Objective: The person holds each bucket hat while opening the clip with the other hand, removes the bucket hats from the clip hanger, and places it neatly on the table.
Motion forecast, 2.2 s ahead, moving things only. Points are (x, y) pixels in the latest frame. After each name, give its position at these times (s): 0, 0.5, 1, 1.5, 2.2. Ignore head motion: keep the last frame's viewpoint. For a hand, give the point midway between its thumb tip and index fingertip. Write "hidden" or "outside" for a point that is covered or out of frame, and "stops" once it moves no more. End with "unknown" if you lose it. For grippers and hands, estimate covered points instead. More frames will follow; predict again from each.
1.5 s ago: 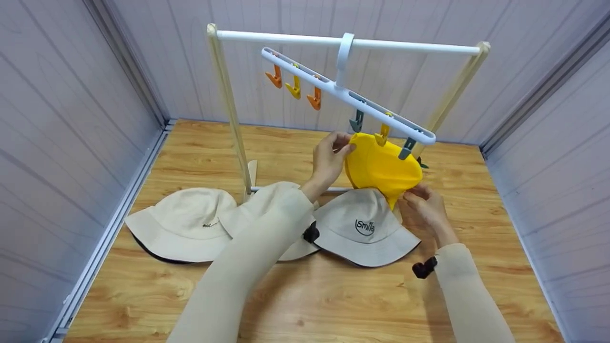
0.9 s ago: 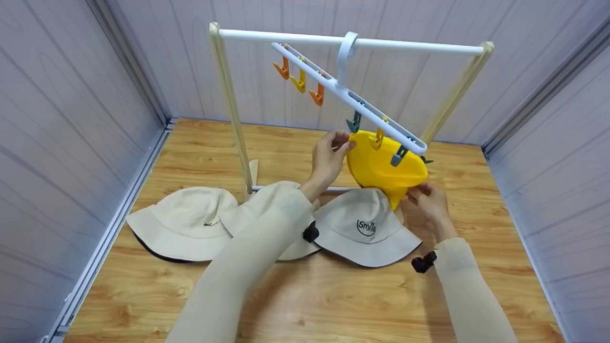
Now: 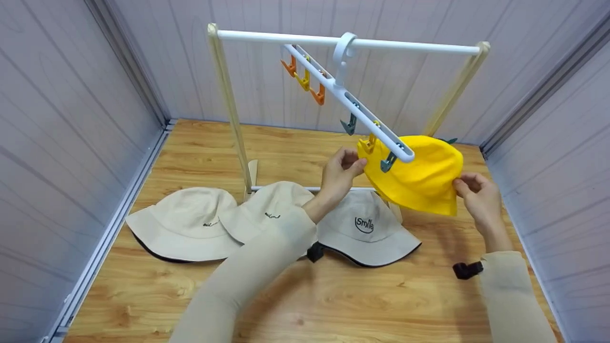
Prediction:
yellow bucket hat: (417, 174) (431, 196) (440, 218) (440, 223) (435, 229)
left hand: (362, 156) (375, 189) (388, 216) (390, 224) (389, 229)
right hand: (452, 177) (472, 187) (475, 200) (473, 203) (463, 208)

